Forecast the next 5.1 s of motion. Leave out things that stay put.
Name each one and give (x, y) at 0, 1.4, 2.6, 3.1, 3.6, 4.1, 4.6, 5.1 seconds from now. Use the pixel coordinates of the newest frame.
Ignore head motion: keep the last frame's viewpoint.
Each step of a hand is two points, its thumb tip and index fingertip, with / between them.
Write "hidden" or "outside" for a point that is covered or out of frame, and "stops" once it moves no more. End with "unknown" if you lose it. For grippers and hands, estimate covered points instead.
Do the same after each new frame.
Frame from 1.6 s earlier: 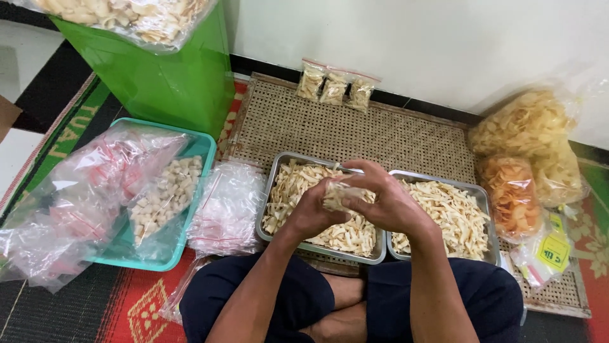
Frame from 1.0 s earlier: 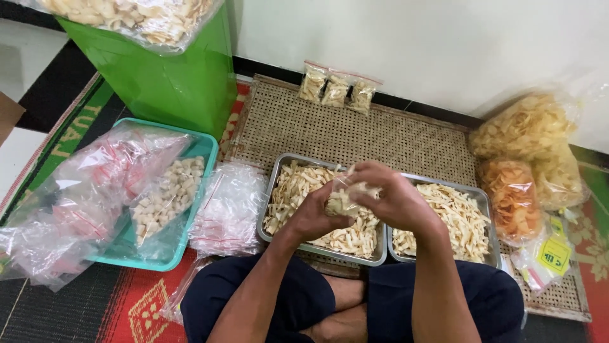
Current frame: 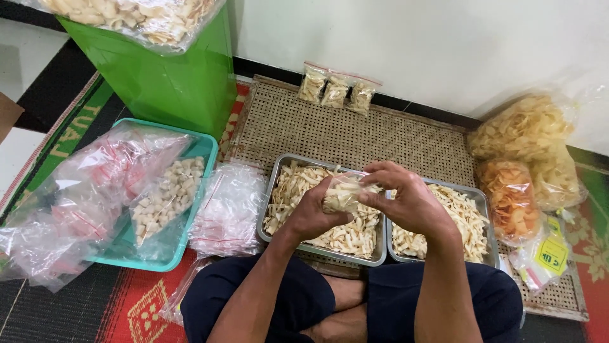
small clear zip bag of snack sticks: (343, 194) (334, 190) (342, 201) (344, 195) (331, 185) (330, 186) (335, 189) (333, 195)
left hand: (354, 221)/(353, 187) (348, 204)/(337, 175) (357, 215)/(348, 199) (360, 219)/(353, 187) (350, 204)/(341, 173) (347, 199)/(332, 180) (350, 200)/(336, 187) (358, 206)/(341, 190)
right hand: (359, 193)/(357, 189) (348, 236)/(348, 230) (358, 197)/(355, 202) (363, 193)/(360, 195) (344, 247)/(347, 234) (352, 231)/(350, 232) (368, 178)/(362, 182) (354, 184)/(345, 194)

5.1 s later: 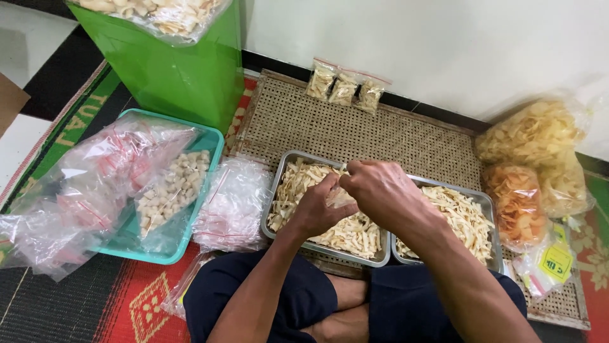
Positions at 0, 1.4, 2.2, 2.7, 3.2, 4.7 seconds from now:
small clear zip bag of snack sticks: (340, 194) (344, 201) (354, 202) (347, 188) (340, 187) (339, 191)
left hand: (364, 206)/(348, 189) (364, 213)/(361, 189) (370, 225)/(368, 194) (369, 208)/(356, 182) (359, 208)/(349, 173) (357, 210)/(341, 174)
right hand: (363, 184)/(353, 194) (349, 198)/(341, 194) (367, 200)/(361, 200) (380, 187)/(381, 182) (339, 242)/(340, 236) (354, 177)/(350, 175)

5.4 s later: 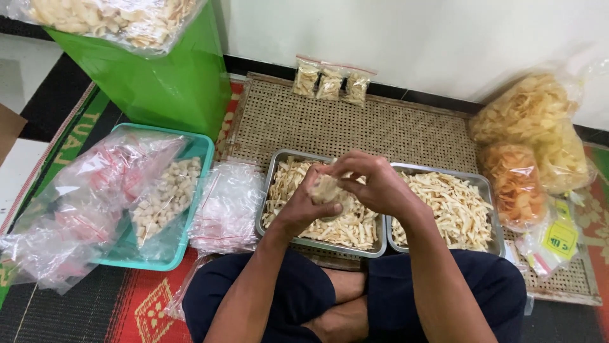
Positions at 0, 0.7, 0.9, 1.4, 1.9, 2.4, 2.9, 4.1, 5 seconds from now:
small clear zip bag of snack sticks: (327, 191) (322, 180) (321, 183) (321, 185) (325, 185) (321, 189) (327, 190) (335, 200) (326, 195)
left hand: (348, 209)/(336, 172) (338, 197)/(333, 164) (338, 202)/(330, 162) (340, 202)/(325, 170) (342, 201)/(327, 175) (341, 204)/(330, 176) (344, 210)/(330, 172) (326, 176)/(338, 175) (314, 172)/(309, 177)
right hand: (342, 184)/(332, 181) (357, 205)/(362, 201) (340, 240)/(344, 230) (354, 221)/(353, 219) (340, 172)/(344, 168) (323, 189)/(321, 182) (347, 188)/(329, 182) (351, 187)/(340, 186) (341, 184)/(344, 180)

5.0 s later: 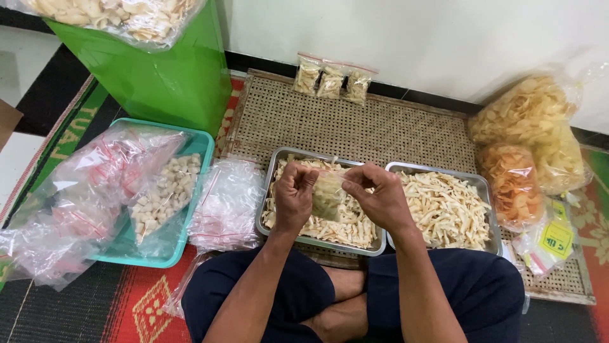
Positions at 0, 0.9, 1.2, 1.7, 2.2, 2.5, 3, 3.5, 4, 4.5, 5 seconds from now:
small clear zip bag of snack sticks: (327, 193) (341, 189) (335, 188) (345, 192) (344, 193) (346, 195) (342, 197) (343, 200) (341, 205) (339, 204) (325, 144)
left hand: (316, 170)/(311, 175) (329, 184)/(330, 185) (325, 182)/(324, 186) (333, 183)/(331, 185) (332, 183)/(329, 189) (335, 185)/(333, 191) (336, 185)/(334, 190) (339, 190)/(337, 193) (339, 193)/(338, 196) (336, 189)/(329, 194) (310, 149)/(302, 140)
right hand: (343, 182)/(346, 178) (356, 177)/(357, 179) (348, 184)/(349, 183) (357, 183)/(359, 185) (358, 184)/(360, 185) (357, 187)/(357, 186) (349, 185)/(345, 182) (344, 188)/(342, 185) (344, 196)/(346, 194) (323, 225)/(332, 203) (318, 156)/(326, 147)

